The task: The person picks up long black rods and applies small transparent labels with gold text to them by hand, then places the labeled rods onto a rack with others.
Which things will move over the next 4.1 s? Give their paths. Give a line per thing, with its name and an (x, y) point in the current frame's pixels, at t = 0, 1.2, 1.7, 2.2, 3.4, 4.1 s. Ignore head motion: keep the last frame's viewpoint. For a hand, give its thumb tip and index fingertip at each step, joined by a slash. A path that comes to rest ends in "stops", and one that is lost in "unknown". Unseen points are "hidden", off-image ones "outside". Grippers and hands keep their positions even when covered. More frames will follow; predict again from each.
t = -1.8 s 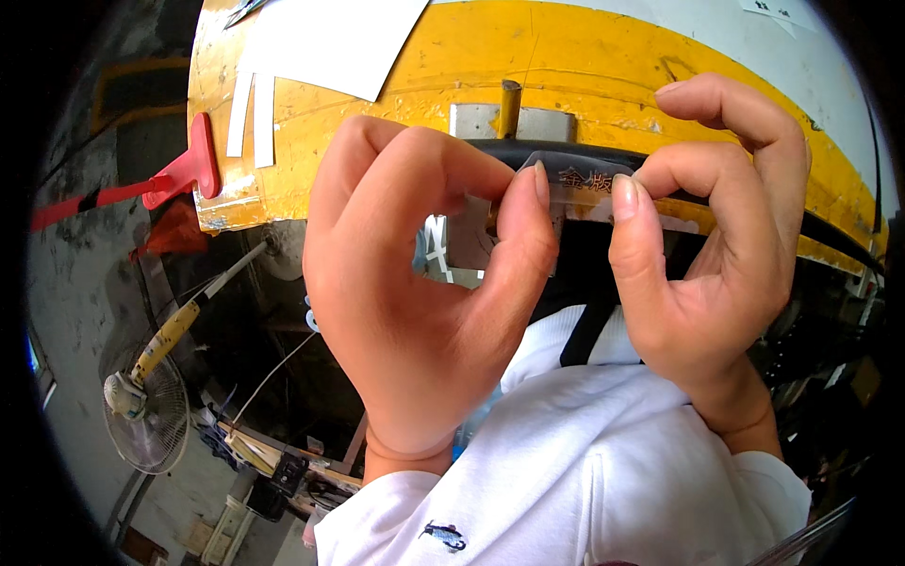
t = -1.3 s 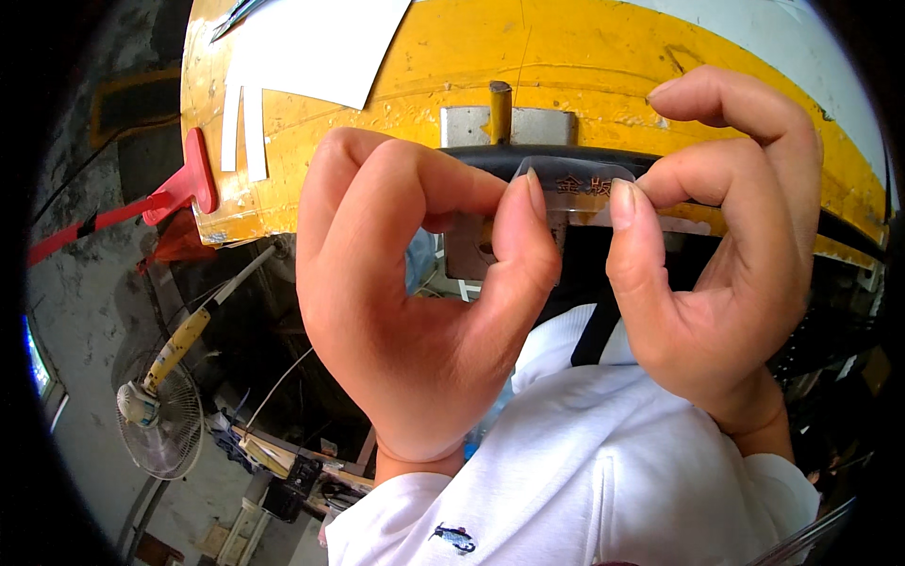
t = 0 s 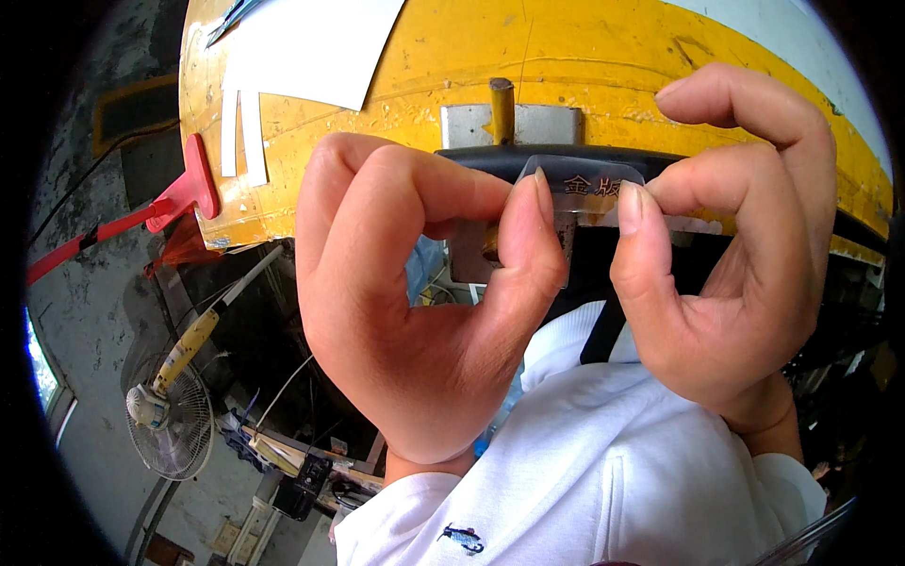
transparent label with gold text: (587, 185) (586, 183) (585, 183) (587, 173) (720, 385) (841, 408)
thin plain black rod: (653, 166) (653, 166) (653, 166) (653, 166) (825, 369) hidden
left hand: (515, 183)/(482, 220) (518, 186)/(481, 219) (511, 182)/(480, 217) (514, 182)/(478, 211) (620, 517)/(581, 325) (814, 459)/(804, 419)
right hand: (671, 202)/(681, 206) (671, 202)/(687, 204) (683, 204)/(686, 197) (628, 229)/(615, 170) (834, 310)/(849, 286) (872, 413)/(880, 353)

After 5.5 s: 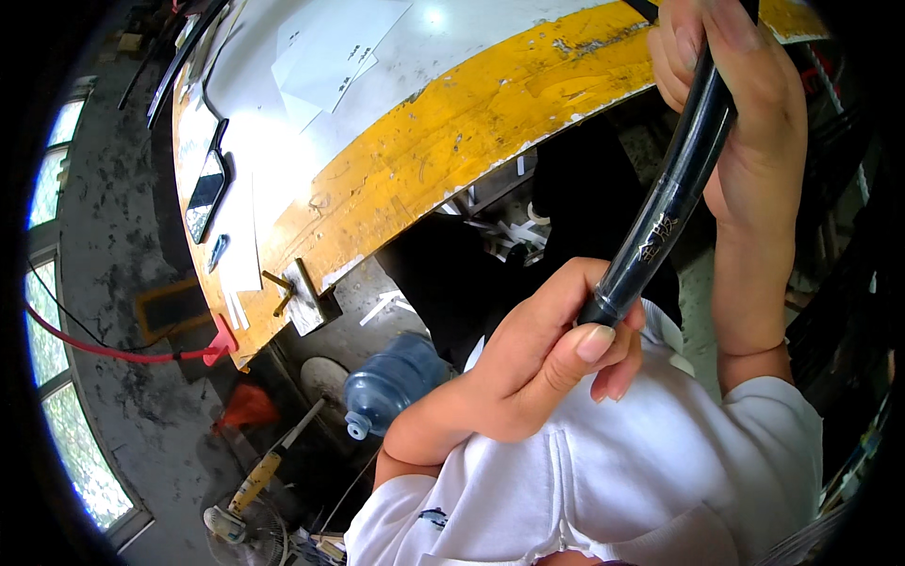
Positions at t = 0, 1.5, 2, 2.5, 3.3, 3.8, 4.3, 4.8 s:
thin plain black rod: (707, 120) (705, 38) outside outside outside outside stops
left hand: (618, 337)/(629, 321) (511, 287)/(487, 236) (413, 153)/(377, 152) (264, 120)/(234, 84) (331, 218)/(319, 199) (249, 239)/(298, 142) unknown

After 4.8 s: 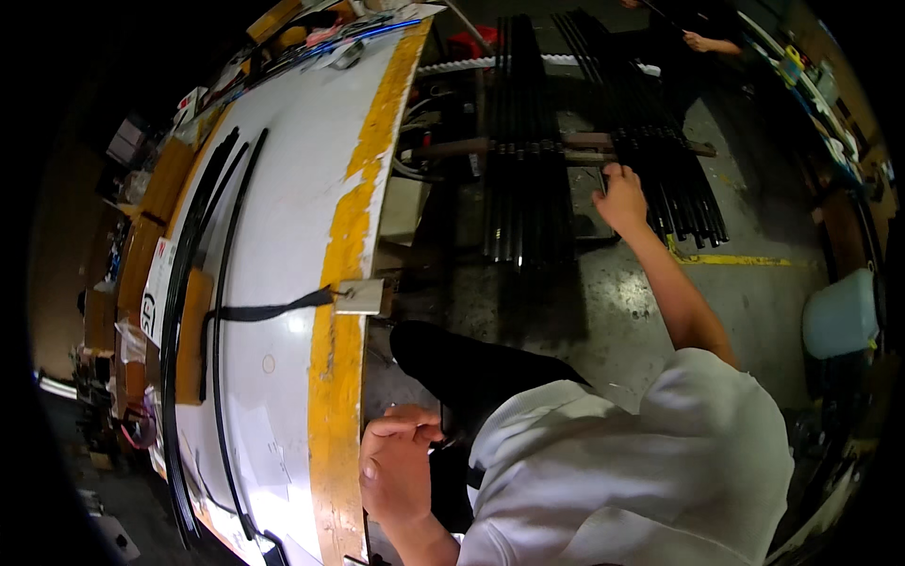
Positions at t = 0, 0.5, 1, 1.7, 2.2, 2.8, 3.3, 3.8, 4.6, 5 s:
bundle of black rods with gold bands: (622, 127) (622, 127) (622, 127) (622, 127) (627, 136) (621, 132) (614, 128) (534, 175) (290, 336) (295, 342)
left hand: (361, 467)/(407, 426) (450, 427)/(470, 410) (496, 447)/(513, 429) (518, 418)/(529, 401) (576, 345)/(576, 332) (643, 198)/(632, 206) (645, 220)/(610, 197) (557, 374)/(500, 306) (310, 525)/(275, 487) (318, 518)/(274, 485)
right hand: (594, 191)/(605, 170) (620, 205)/(642, 186) (608, 198)/(630, 166) (607, 179)/(641, 151) (620, 166)/(654, 148) (630, 175)/(639, 176) (615, 184)/(614, 182) (537, 124)/(520, 130) (270, 292)/(279, 299) (282, 304)/(307, 312)

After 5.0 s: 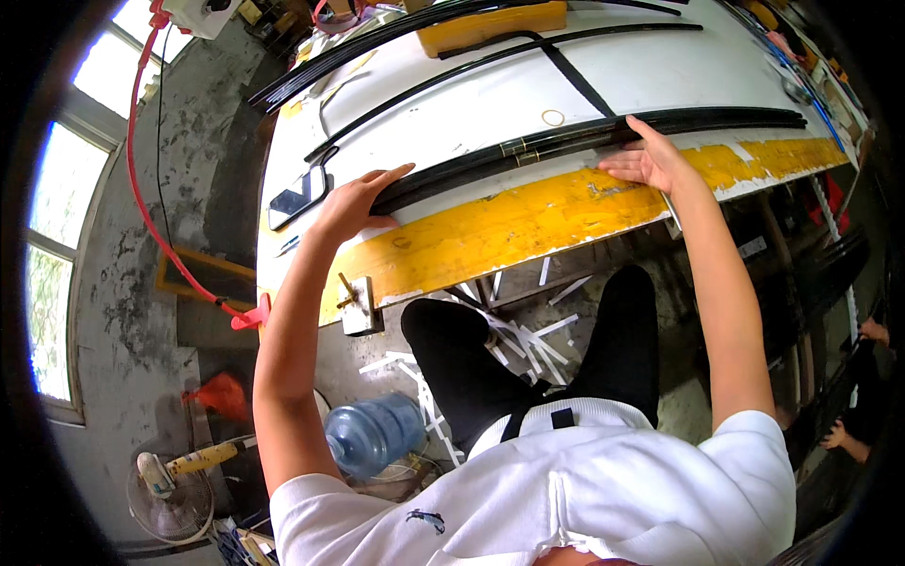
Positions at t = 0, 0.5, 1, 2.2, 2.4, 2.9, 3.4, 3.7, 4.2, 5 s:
bundle of black rods with gold bands: (580, 137) (580, 145) (548, 151) (548, 151) (548, 151) (548, 151) (536, 176) stops
left hand: (392, 227)/(411, 165) (409, 237)/(402, 156) (414, 253)/(400, 204) (444, 294)/(453, 275) (412, 255)/(413, 232) (432, 178)/(413, 166) (435, 174)/(429, 163) (438, 179)/(439, 161) (443, 176)/(440, 159) (445, 176)/(440, 158)
right hand: (625, 115)/(615, 140) (628, 165)/(622, 177) (555, 363)/(553, 356) (537, 381)/(527, 368) (538, 358)/(527, 343) (541, 219)/(529, 213) (487, 140)/(477, 131) (480, 145)/(473, 137) (478, 144)/(480, 138) (465, 125)/(469, 126)

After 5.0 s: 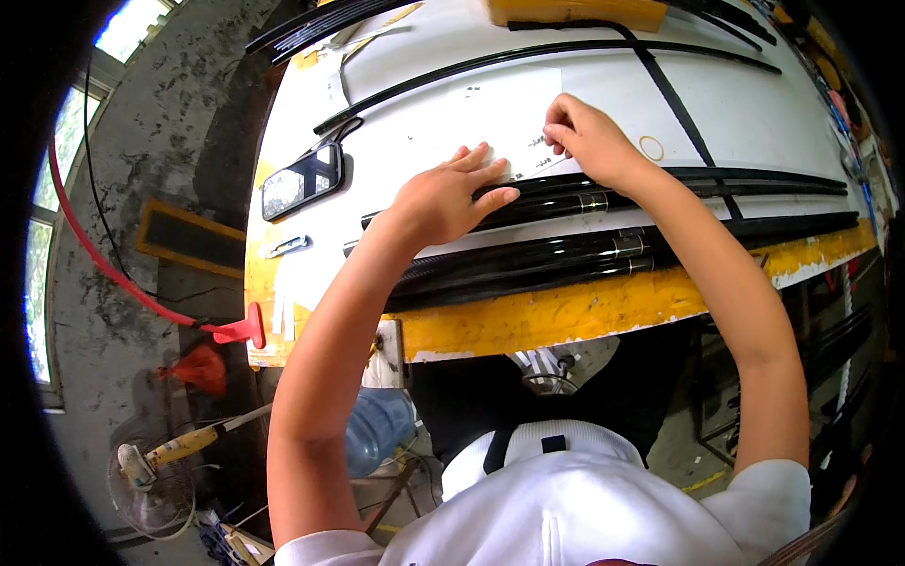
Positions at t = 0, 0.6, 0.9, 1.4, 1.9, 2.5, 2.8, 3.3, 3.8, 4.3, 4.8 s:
transparent label with gold text: (537, 141) (748, 267) (739, 340) (773, 409) (755, 444) (744, 443) (740, 446) (740, 448) (740, 448) (737, 448) (733, 444)
black rod with gold bands: hidden (640, 226) (643, 229) (750, 320) (761, 351) (757, 348) (756, 351) (764, 371) (763, 372) (756, 373) (751, 373)
left hand: (512, 196)/(500, 162) (566, 244)/(559, 220) (577, 256)/(570, 230) (696, 406)/(690, 382) (734, 442)/(745, 398) (726, 448)/(743, 395) (726, 455)/(740, 393) (737, 468)/(749, 392) (735, 461)/(753, 400) (736, 459)/(753, 402) (731, 452)/(748, 396)
right hand: (546, 130)/(550, 132) (758, 274)/(758, 273) (751, 344)/(751, 344) (779, 412)/(781, 403) (770, 445)/(778, 435) (757, 456)/(777, 448) (757, 459)/(771, 447) (758, 462)/(770, 453) (757, 463)/(771, 455) (754, 462)/(775, 454) (749, 457)/(772, 454)

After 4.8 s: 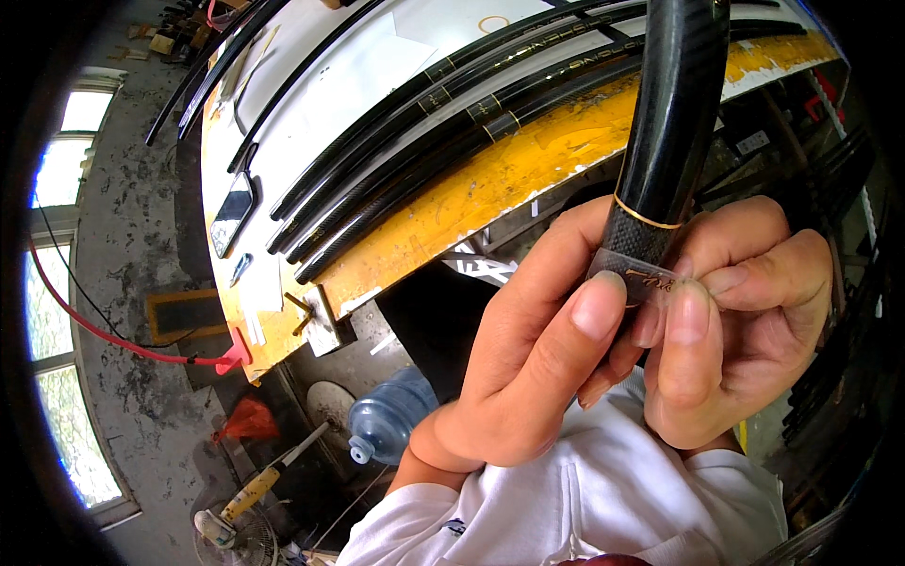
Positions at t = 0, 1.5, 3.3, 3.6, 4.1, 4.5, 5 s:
transparent label with gold text: (638, 276) (608, 294) (611, 272) (646, 247) (683, 219) (704, 203) hidden
black rod with gold bands: (660, 167) (615, 187) (646, 210) (652, 204) (663, 213) (727, 151) (787, 20)
left hand: (616, 286)/(658, 195) (544, 283)/(609, 231) (562, 315)/(589, 273) (569, 347)/(581, 269) (554, 283)/(621, 277) (688, 273)/(655, 197) (637, 264)/(645, 223)
right hand: (683, 292)/(741, 275) (651, 336)/(665, 313) (615, 281)/(603, 172) (598, 238)/(588, 122) (605, 269)/(588, 144) outside (815, 85)/(818, 84)

